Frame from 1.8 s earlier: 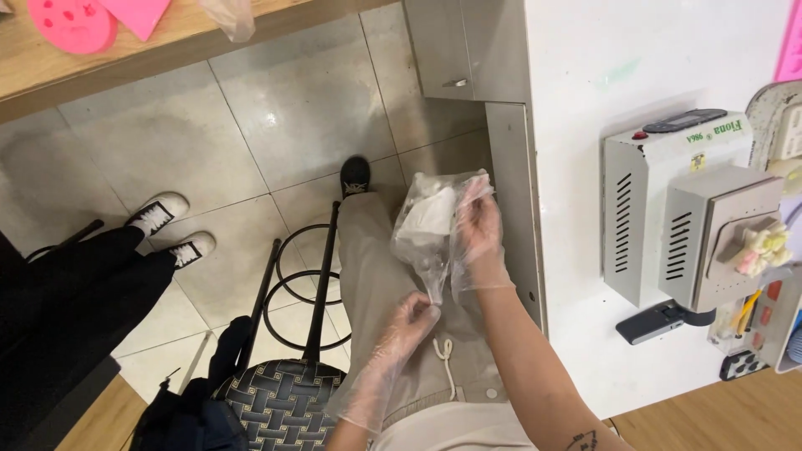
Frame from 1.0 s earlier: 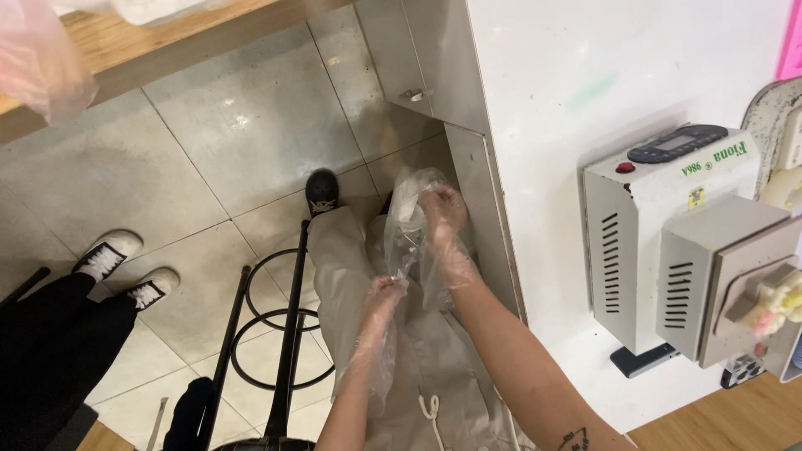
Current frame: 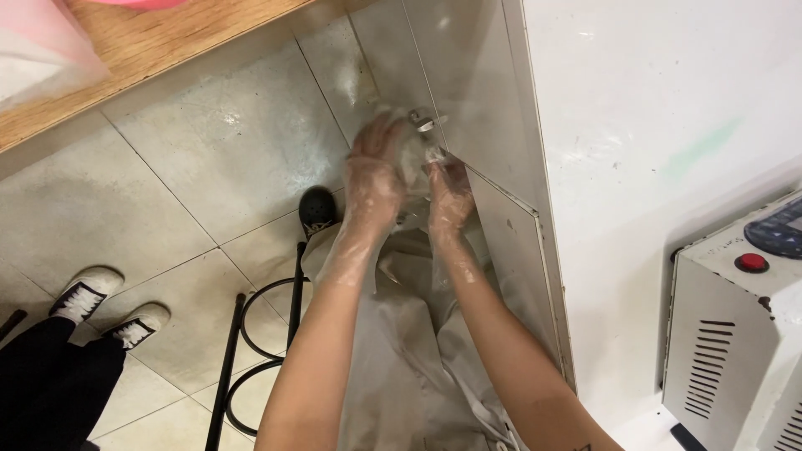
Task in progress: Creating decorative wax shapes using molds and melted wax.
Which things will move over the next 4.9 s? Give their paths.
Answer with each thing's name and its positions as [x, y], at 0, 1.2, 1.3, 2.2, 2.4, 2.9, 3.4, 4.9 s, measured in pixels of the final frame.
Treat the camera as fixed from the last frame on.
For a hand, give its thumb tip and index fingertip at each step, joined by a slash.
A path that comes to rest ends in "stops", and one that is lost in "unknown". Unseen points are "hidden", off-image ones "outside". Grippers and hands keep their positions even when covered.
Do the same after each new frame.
clear plastic bag with white contents: [415, 169] [401, 187] [400, 185] [411, 190] [417, 180] [425, 185] stops
white cabinet door: [391, 60] [398, 68] [399, 69] [375, 66] [379, 63] hidden hidden hidden
left hand: [385, 155]/[396, 123] [402, 145]/[404, 119] [406, 139]/[405, 121] [403, 135]/[407, 123] [398, 148]/[399, 122] [337, 305]/[324, 265] outside outside
right hand: [441, 163]/[452, 154] [404, 159]/[410, 156] [403, 163]/[409, 151] [435, 183]/[430, 170] [448, 231]/[449, 226] [458, 368]/[463, 332] outside outside

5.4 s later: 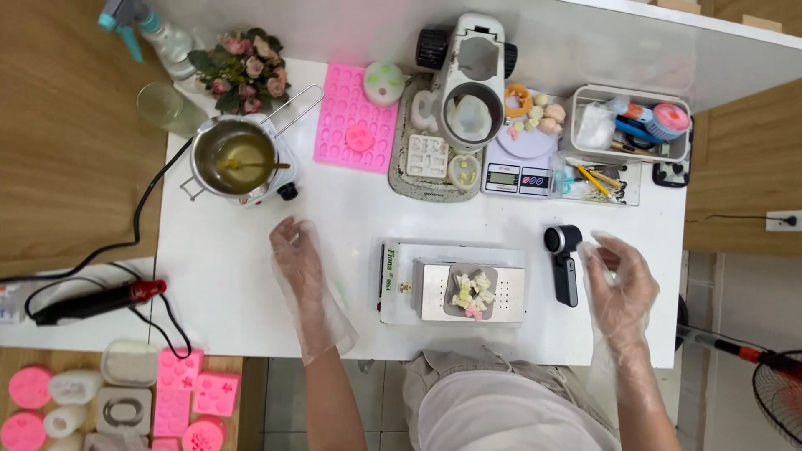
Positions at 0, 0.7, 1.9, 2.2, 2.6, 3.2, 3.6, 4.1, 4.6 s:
small pink wax shape: hidden hidden [513, 170] [559, 256] [588, 293] [640, 356] [680, 406] [718, 441] outside
left hand: [303, 224]/[291, 219] [351, 264]/[343, 246] [410, 248]/[397, 221] [534, 283]/[527, 248] [615, 340]/[614, 310] [649, 382]/[658, 366] [664, 412]/[679, 396] [681, 427]/[694, 402] outside/[649, 417]
right hand: [586, 253]/[598, 241] [497, 155]/[507, 136] [512, 169]/[512, 177] [571, 250]/[553, 260] [627, 327]/[612, 325] [698, 399]/[706, 371] outside/[776, 436] outside outside

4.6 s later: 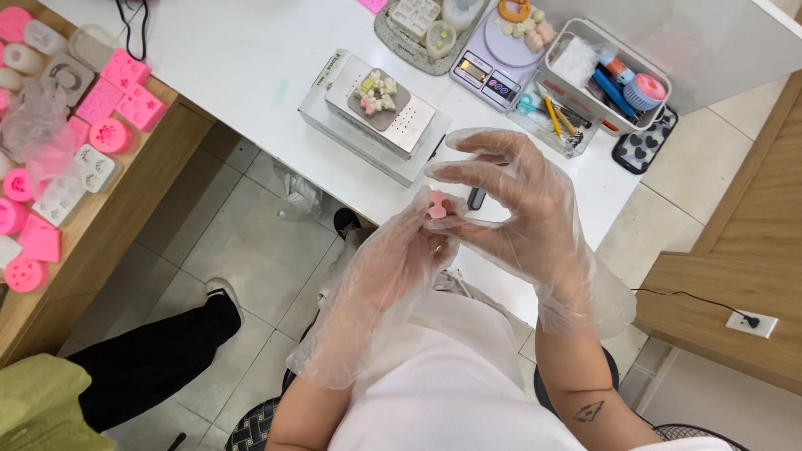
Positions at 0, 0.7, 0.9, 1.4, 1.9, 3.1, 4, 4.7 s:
small pink wax shape: [436, 204] [386, 169] [375, 159] [362, 156] [360, 152] [370, 159] [380, 160] [356, 156]
left hand: [416, 198]/[445, 197] [367, 170]/[404, 154] [351, 155]/[400, 138] [342, 155]/[392, 140] [338, 146]/[397, 134] [354, 162]/[403, 148] [363, 159]/[410, 153] [336, 158]/[356, 169]
right hand: [431, 226]/[440, 174] [376, 192]/[378, 141] [362, 178]/[369, 125] [347, 173]/[351, 121] [348, 171]/[351, 116] [351, 170]/[358, 118] [363, 167]/[370, 120] [396, 165]/[412, 100]

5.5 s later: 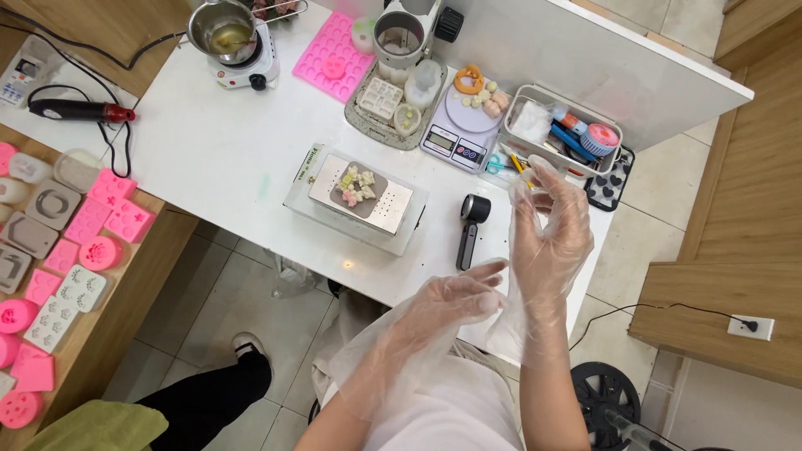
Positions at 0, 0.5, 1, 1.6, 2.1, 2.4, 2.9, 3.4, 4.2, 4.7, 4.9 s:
small pink wax shape: [487, 302] [492, 321] [480, 328] [390, 287] [212, 234] [157, 160] [187, 110] [185, 82] [191, 81] [183, 66] [183, 66]
small gold spoon: [238, 44] [238, 44] [238, 44] [238, 44] [238, 44] [238, 44] [238, 44] [220, 39] [234, 43] [240, 50] [245, 49]
left hand: [488, 305]/[498, 301] [493, 323]/[496, 323] [480, 330]/[487, 330] [377, 287]/[392, 293] [202, 241]/[220, 236] [144, 161]/[164, 160] [170, 109]/[190, 112] [170, 78]/[192, 85] [177, 80]/[197, 87] [171, 65]/[190, 70] [170, 64]/[190, 70]
right hand: [517, 194]/[534, 170] [504, 178]/[513, 164] [518, 173]/[496, 208] [546, 179]/[526, 209] [475, 162]/[461, 187] [376, 116]/[382, 125] [253, 73]/[283, 64] [240, 38]/[255, 46] [260, 28]/[258, 42] [269, 33]/[266, 49] [278, 32]/[274, 46]

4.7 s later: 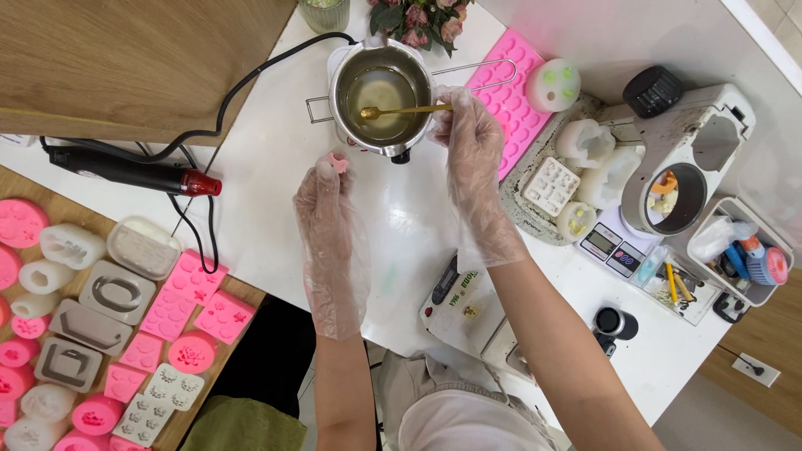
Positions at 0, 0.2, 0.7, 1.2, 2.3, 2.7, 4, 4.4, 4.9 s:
small pink wax shape: [338, 163] [335, 159] [360, 131] [365, 124] [381, 141] [370, 140] outside outside outside
small gold spoon: [406, 110] [411, 105] [435, 105] [442, 123] [442, 124] [430, 98] hidden hidden hidden
left hand: [322, 163]/[346, 166] [319, 160]/[341, 159] [346, 130]/[368, 121] [356, 130]/[377, 127] [367, 137]/[387, 139] [356, 140]/[377, 140] [613, 447]/[614, 438] outside outside
right hand: [463, 94]/[437, 100] [475, 92]/[448, 94] [532, 91]/[497, 97] [539, 105]/[499, 105] [533, 122]/[494, 128] [483, 99]/[462, 93] outside outside outside

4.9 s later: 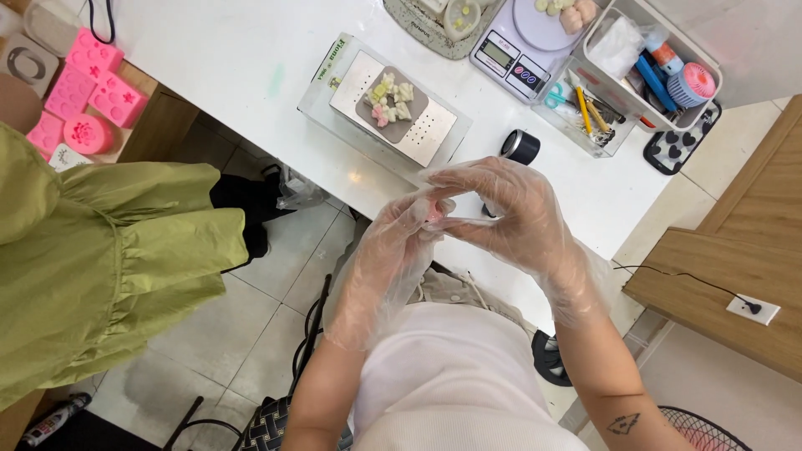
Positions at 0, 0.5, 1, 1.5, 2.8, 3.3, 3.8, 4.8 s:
small pink wax shape: [434, 212] [405, 191] [398, 182] hidden [382, 110] hidden hidden [383, 115]
left hand: [414, 205]/[448, 194] [393, 194]/[414, 191] [390, 179]/[408, 179] [382, 127]/[377, 117] [382, 116]/[366, 117] [379, 124]/[368, 115] [381, 123]/[371, 113] [387, 124]/[369, 113]
right hand: [433, 233]/[437, 178] [398, 209]/[392, 160] [392, 195]/[389, 144] [434, 187]/[457, 118] [403, 165]/[401, 143] [387, 157]/[387, 102] [393, 155]/[386, 103] [391, 152]/[388, 99]

